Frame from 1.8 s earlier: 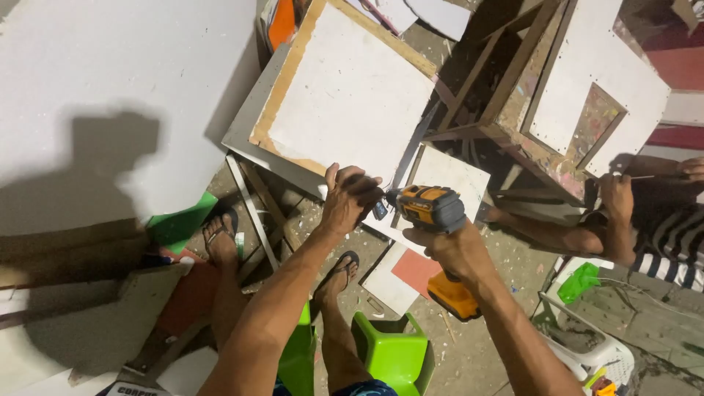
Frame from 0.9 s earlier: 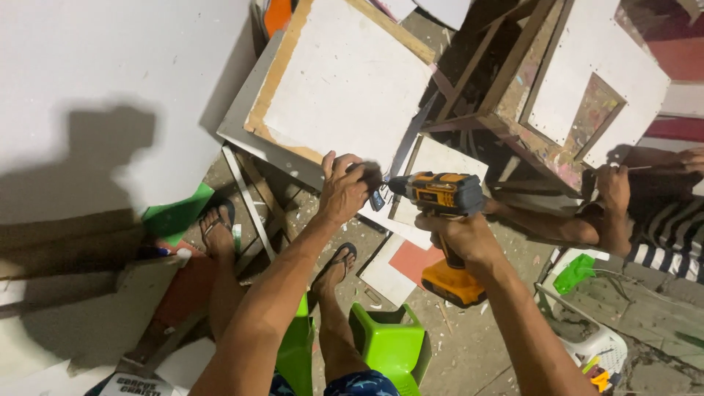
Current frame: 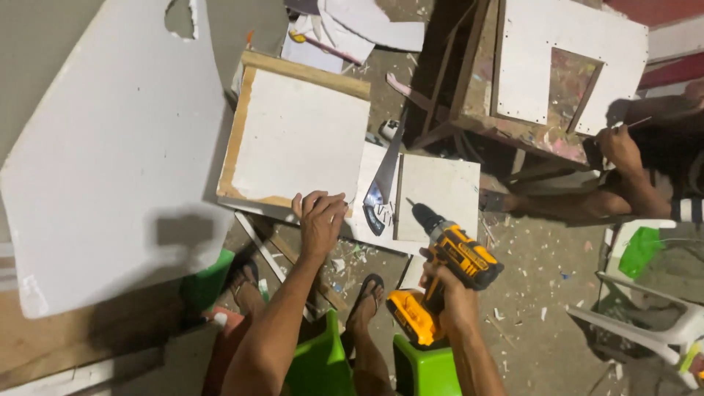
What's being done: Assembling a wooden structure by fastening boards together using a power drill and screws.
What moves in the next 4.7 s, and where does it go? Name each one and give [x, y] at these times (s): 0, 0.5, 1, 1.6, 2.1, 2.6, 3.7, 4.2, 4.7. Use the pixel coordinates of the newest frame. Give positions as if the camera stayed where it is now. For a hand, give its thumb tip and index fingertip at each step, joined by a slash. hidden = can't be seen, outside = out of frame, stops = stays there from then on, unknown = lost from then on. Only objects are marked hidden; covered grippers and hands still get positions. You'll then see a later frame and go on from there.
orange and black cordless drill: [449, 270] [428, 270] [430, 250] [388, 225] [382, 221] [421, 240] [400, 237] [395, 220] [402, 210]
left hand: [346, 208]/[347, 204] [344, 207]/[343, 207] [346, 206]/[344, 206] [335, 206]/[334, 206] [332, 200]/[335, 196] [340, 200]/[339, 201] [339, 212]/[347, 210] [342, 214]/[346, 203] [343, 213]/[343, 215]
right hand: [426, 270]/[428, 252] [409, 276]/[407, 264] [418, 261]/[414, 241] [370, 237]/[372, 236] [362, 226]/[364, 232] [390, 240]/[400, 244] [384, 254]/[386, 255] [391, 240]/[395, 231] [385, 231]/[389, 219]

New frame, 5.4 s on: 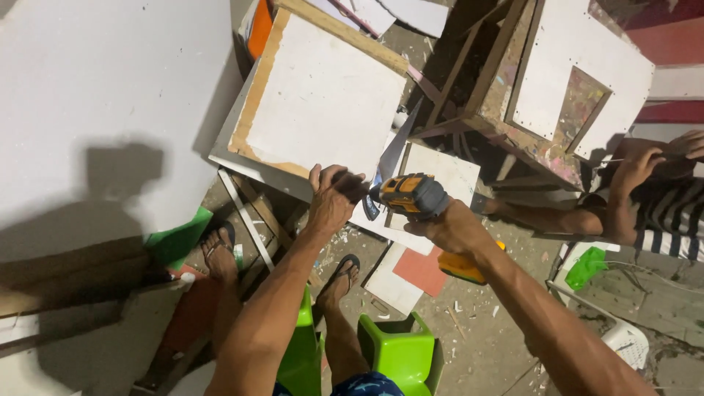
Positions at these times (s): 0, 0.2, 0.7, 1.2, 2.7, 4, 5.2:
orange and black cordless drill: [422, 209] [422, 208] [421, 204] [419, 205] [414, 195] [482, 192] [378, 204]
left hand: [359, 194]/[365, 177] [359, 193]/[366, 178] [359, 193]/[367, 180] [359, 193]/[365, 182] [350, 196]/[348, 159] [352, 194]/[351, 156] [230, 138]/[230, 131]
right hand: [400, 229]/[414, 215] [405, 228]/[414, 210] [408, 225]/[418, 210] [411, 224]/[421, 212] [405, 217]/[415, 202] [448, 194]/[459, 219] [363, 186]/[372, 191]

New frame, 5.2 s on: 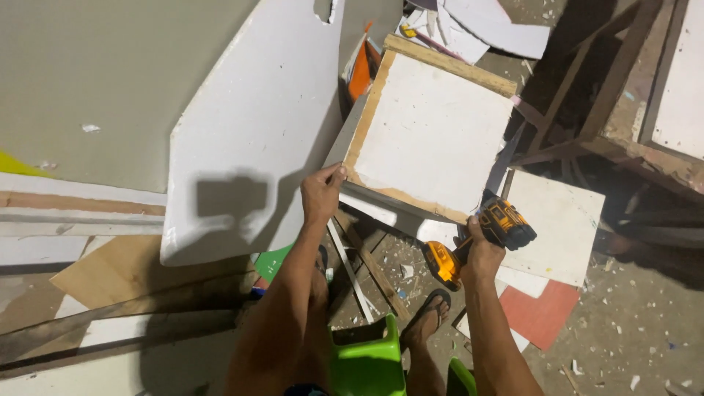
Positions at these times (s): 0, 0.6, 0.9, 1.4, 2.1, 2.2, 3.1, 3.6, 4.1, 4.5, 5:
orange and black cordless drill: [489, 233] [497, 253] [468, 268] [455, 225] [469, 238] stops
white wooden box structure: [429, 134] [430, 134] [421, 131] [412, 133] [398, 130] [399, 130] [416, 132] [419, 135] [436, 129] [434, 129] [430, 128]
small black screw: hidden hidden hidden hidden hidden hidden hidden hidden [432, 188] [360, 173] [390, 188]
left hand: [344, 167]/[343, 161] [346, 169]/[340, 164] [336, 170]/[332, 170] [343, 169]/[339, 169] [339, 166]/[335, 169] [342, 166]/[337, 170] [350, 166]/[345, 164] [343, 165]/[343, 181] [348, 169]/[343, 158] [347, 169]/[346, 159] [375, 193]/[380, 186]
right hand: [471, 213]/[479, 218] [475, 244]/[491, 243] [464, 285]/[474, 252] [455, 229]/[464, 211] [481, 269]/[477, 270] [504, 259]/[500, 257] [483, 233]/[492, 233] [562, 248]/[560, 254] [428, 197]/[429, 190] [362, 180]/[360, 173] [392, 194]/[393, 192]

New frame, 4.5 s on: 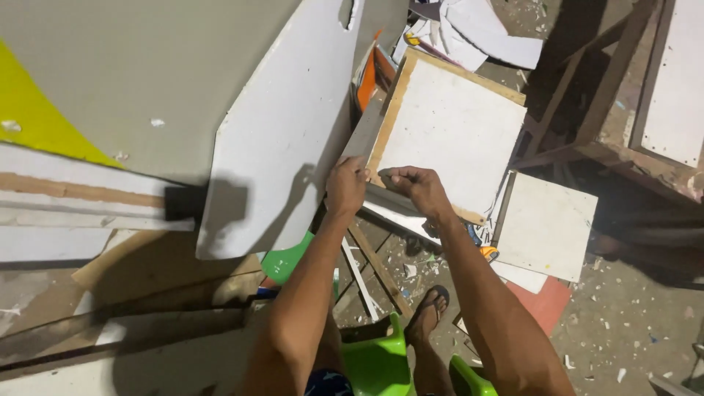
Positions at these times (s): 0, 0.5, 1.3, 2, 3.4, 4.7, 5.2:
orange and black cordless drill: [480, 243] [480, 243] [480, 243] [480, 252] [480, 223] [465, 203] [461, 191]
white wooden box structure: [449, 134] [446, 133] [448, 130] [454, 137] [438, 133] [435, 129] [438, 122]
small black screw: [384, 174] [411, 188] [409, 186] [414, 190] [409, 191] [410, 193] hidden
left hand: [366, 170]/[364, 161] [393, 193]/[398, 187] [411, 192]/[409, 190] [418, 194]/[416, 194] [396, 196]/[405, 197] [417, 197]/[415, 195] [415, 197]/[413, 196]
right hand: [386, 180]/[383, 174] [414, 193]/[413, 192] [407, 191]/[410, 187] [450, 248]/[459, 227] [460, 237]/[457, 219] [442, 213]/[448, 194] [436, 204]/[444, 190]

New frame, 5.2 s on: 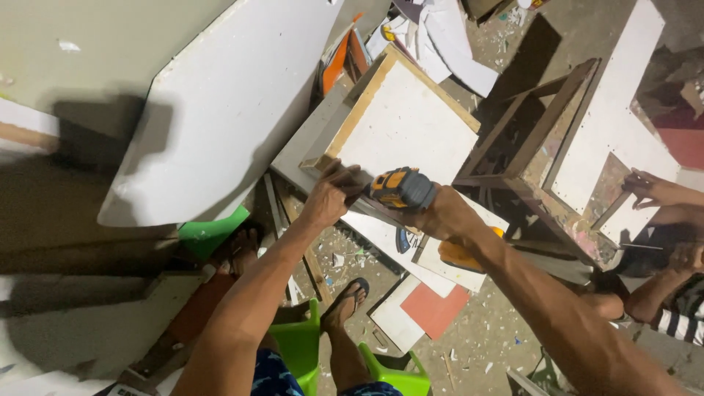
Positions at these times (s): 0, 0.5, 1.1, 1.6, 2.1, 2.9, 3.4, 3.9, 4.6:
orange and black cordless drill: [412, 200] [406, 200] [402, 195] [402, 191] [399, 194] [389, 197] [534, 265] [476, 253] [472, 256]
white wooden box structure: [401, 126] [400, 128] [400, 129] [400, 123] [399, 123] [398, 126] [405, 140] [416, 151] [410, 149]
small black screw: [417, 230] [417, 230] [417, 230] [417, 230] [417, 230] [417, 230] [417, 230] [417, 230] [434, 231]
left hand: [364, 194]/[363, 193] [364, 194]/[363, 190] [362, 193]/[361, 189] [344, 192]/[350, 150] [342, 190]/[351, 152] [355, 185]/[358, 154] [361, 188]/[365, 158] [375, 190]/[347, 157] [370, 174]/[333, 177]
right hand: [387, 208]/[395, 195] [389, 216]/[397, 198] [392, 216]/[401, 196] [399, 212]/[396, 190] [399, 214]/[387, 187] [381, 222]/[393, 197] [512, 269]/[517, 252] [457, 258]/[484, 244] [473, 113]/[466, 122]

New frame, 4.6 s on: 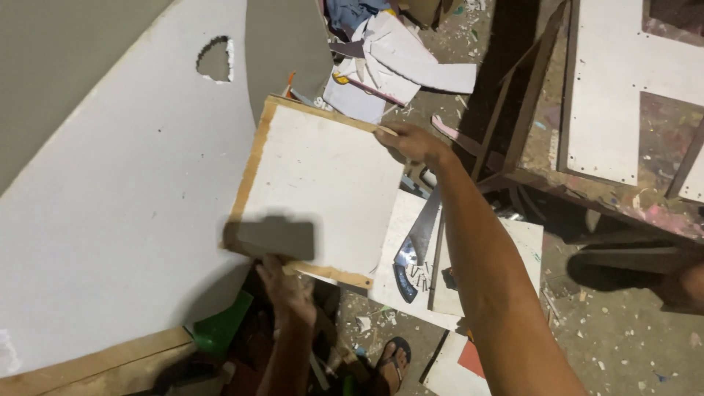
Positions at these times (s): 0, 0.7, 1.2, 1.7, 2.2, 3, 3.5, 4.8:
white wooden box structure: [317, 192] [304, 211] [287, 199] [292, 188] [303, 174] [304, 172] [309, 170] [295, 168]
small black screw: [367, 283] [261, 231] [175, 188] [195, 154] [225, 111] [245, 111] [256, 115] hidden
small black screw: hidden hidden [256, 128] [288, 117] [320, 105] [327, 106] [331, 106] hidden
left hand: [268, 239]/[244, 251] [264, 147]/[265, 144] [257, 251]/[260, 259] [268, 270]/[265, 264] [234, 238]/[231, 233] [230, 237]/[224, 234] [233, 239]/[227, 237] [229, 236]/[232, 235]
right hand: [378, 127]/[382, 138] [313, 303]/[305, 315] [388, 171]/[398, 167] [378, 200]/[377, 206] [375, 231]/[385, 221] [374, 243]/[387, 232] [372, 240]/[386, 231] [368, 236]/[392, 226]

